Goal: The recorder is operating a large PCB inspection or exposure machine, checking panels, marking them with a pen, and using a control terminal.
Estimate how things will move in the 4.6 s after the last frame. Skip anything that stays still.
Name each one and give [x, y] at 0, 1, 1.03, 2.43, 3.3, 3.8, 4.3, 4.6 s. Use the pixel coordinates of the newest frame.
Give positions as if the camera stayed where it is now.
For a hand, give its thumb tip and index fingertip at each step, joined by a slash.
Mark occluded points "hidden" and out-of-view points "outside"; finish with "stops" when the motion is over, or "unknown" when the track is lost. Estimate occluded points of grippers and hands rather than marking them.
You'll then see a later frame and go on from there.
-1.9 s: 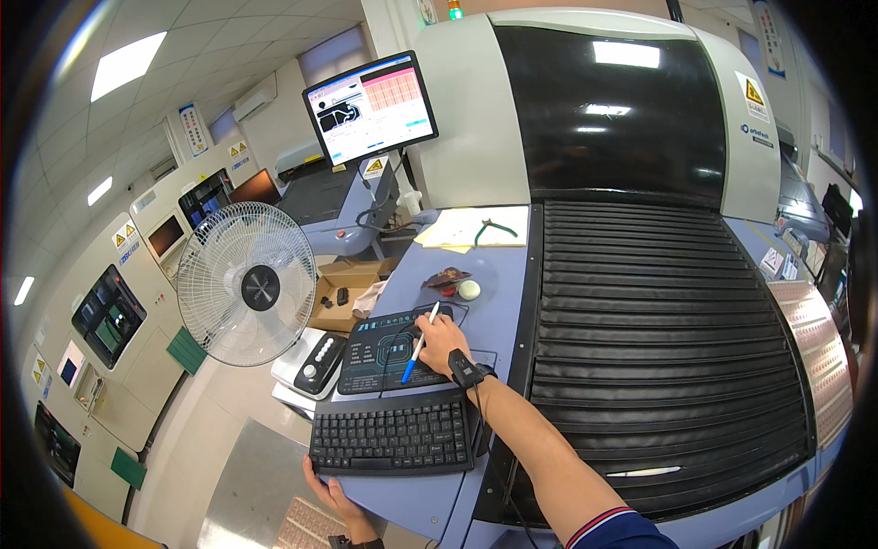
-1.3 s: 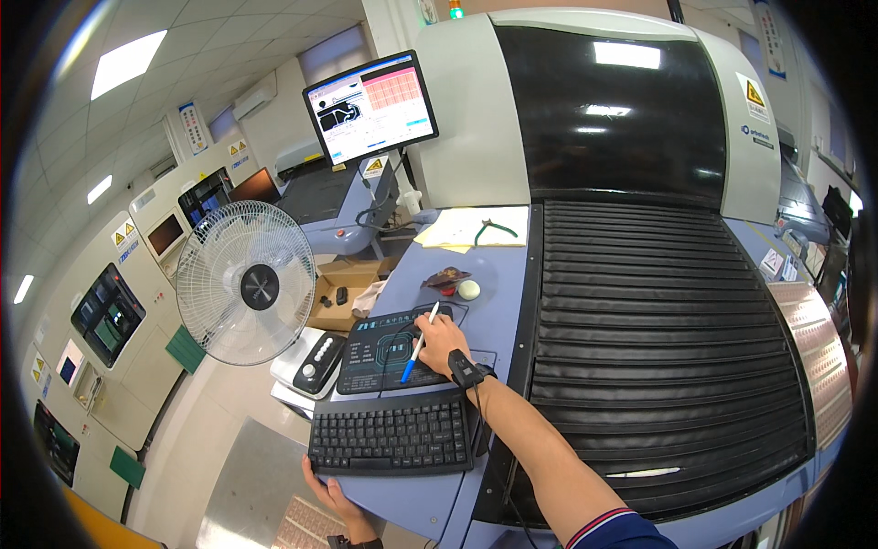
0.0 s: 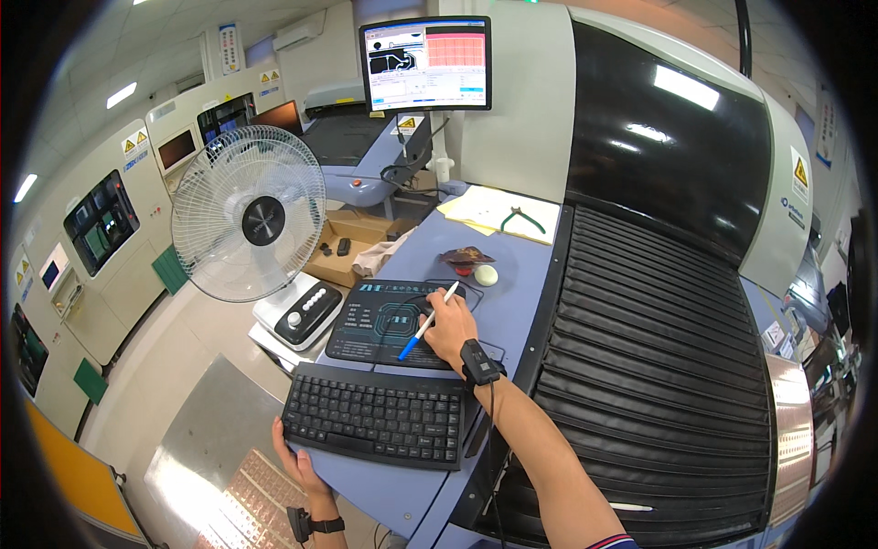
left hand: [301, 452]/[279, 422] [318, 420]/[313, 398] [326, 420]/[320, 399] [328, 416]/[323, 401] [329, 419]/[323, 403] stops

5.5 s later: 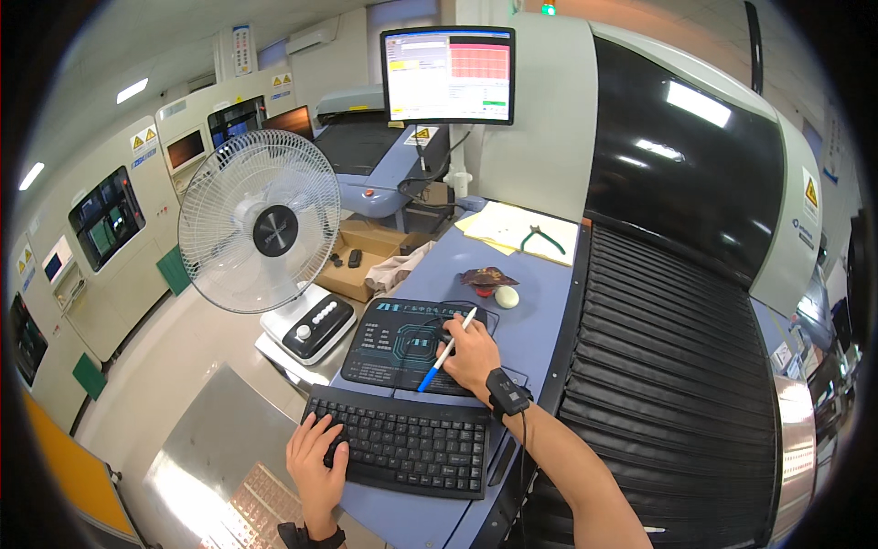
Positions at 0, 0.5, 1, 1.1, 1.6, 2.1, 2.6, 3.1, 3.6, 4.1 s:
white pen with blue cap: [447, 350] [451, 349] [451, 348] [452, 347] [449, 346] [449, 346] [447, 346] [445, 348] [514, 356] [719, 509]
left hand: [343, 446]/[338, 430] [345, 448]/[339, 432] [346, 447]/[340, 430] [346, 447]/[340, 431] [342, 445]/[337, 430] [342, 446]/[337, 429] [342, 445]/[336, 430] [340, 444]/[336, 430] [340, 431]/[342, 419] outside
right hand: [443, 347]/[448, 328] [445, 346]/[450, 328] [447, 343]/[453, 326] [447, 343]/[454, 325] [446, 343]/[452, 323] [446, 340]/[452, 324] [445, 341]/[450, 324] [442, 344]/[448, 326] [509, 333]/[520, 310] [722, 472]/[719, 451]

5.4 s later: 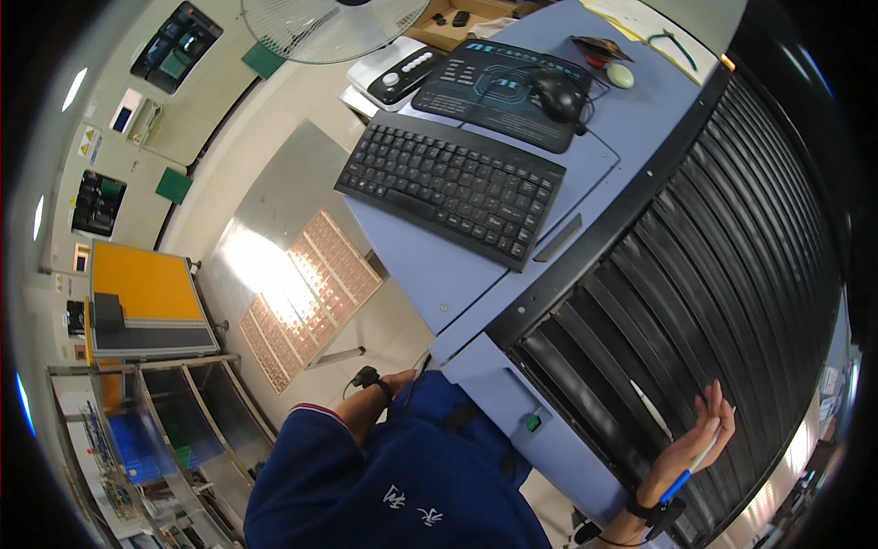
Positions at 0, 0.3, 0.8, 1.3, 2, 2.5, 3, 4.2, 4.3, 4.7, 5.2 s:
white pen with blue cap: [691, 465] [696, 491] [691, 445] [675, 433] [703, 434] [700, 441] [717, 454] [678, 418] [678, 415] [687, 414] [683, 421]
left hand: [426, 376]/[430, 384] [432, 363]/[434, 369] [395, 329]/[403, 320] [549, 444]/[552, 438] [484, 450]/[489, 445] [475, 461]/[482, 457] [655, 218]/[667, 203] [670, 363]/[669, 356] [667, 364]/[669, 358] [665, 352]/[667, 346] [671, 366]/[669, 357]
right hand: [718, 418]/[723, 397] [734, 439]/[747, 413] [711, 409]/[725, 394] [689, 396]/[720, 383] [722, 397]/[735, 386] [715, 400]/[727, 386] [737, 394]/[752, 376] [687, 377]/[689, 369] [687, 376]/[689, 368] [699, 378]/[705, 371] [683, 386]/[687, 375]

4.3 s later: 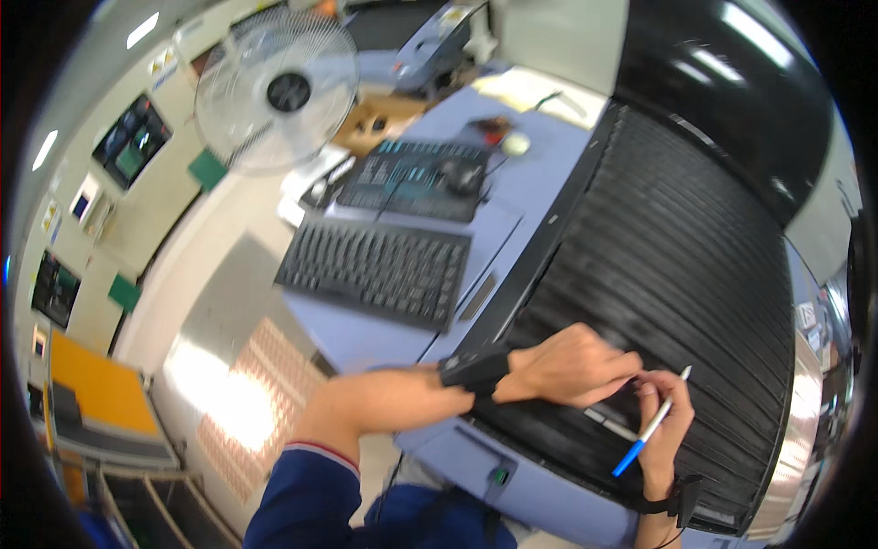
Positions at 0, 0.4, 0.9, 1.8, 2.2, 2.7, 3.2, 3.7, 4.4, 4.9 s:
white pen with blue cap: [653, 423] [662, 417] [661, 425] [666, 432] [652, 431] [647, 431] [641, 432] [637, 432] [659, 424] [711, 396]
left hand: [620, 379]/[618, 373] [613, 369]/[611, 363] [624, 380]/[618, 372] [625, 382]/[619, 376] [617, 385]/[615, 379] [614, 394]/[617, 388] [611, 409]/[615, 402] [607, 420]/[611, 414] [602, 348]/[600, 345] [578, 293]/[573, 239]
right hand: [648, 384]/[646, 377] [661, 380]/[664, 372] [646, 393]/[647, 383] [662, 390]/[660, 386] [649, 390]/[649, 386] [642, 392]/[644, 386] [636, 393]/[639, 387] [636, 394]/[639, 386] [660, 385]/[662, 377] [717, 365]/[720, 358]

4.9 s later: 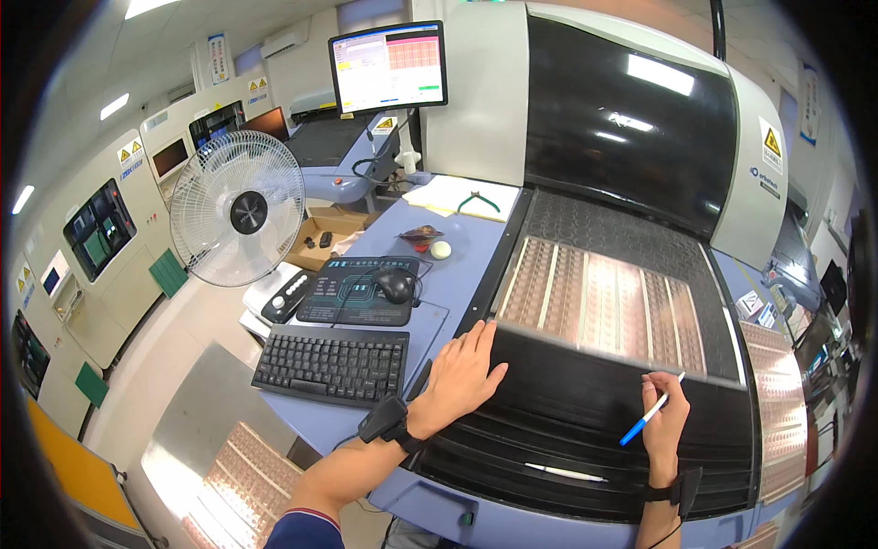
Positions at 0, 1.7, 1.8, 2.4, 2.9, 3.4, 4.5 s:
white pen with blue cap: [653, 410] [676, 468] [674, 462] [650, 500] [658, 493] [686, 524] [678, 516]
copper PCB panel: [604, 299] [423, 431] [420, 430] [469, 430] [473, 433] [367, 424] [242, 498]
left hand: [503, 363]/[490, 322] [364, 514]/[365, 492] [358, 514]/[360, 491] [326, 482]/[310, 438] [329, 477]/[315, 438] [221, 499]/[227, 463] [252, 546]/outside
right hand: [649, 384]/[651, 377] [645, 469]/[640, 467] [634, 463]/[627, 464] [611, 486]/[613, 485] [615, 488]/[616, 489] [661, 501]/[665, 498] [659, 495]/[656, 494]

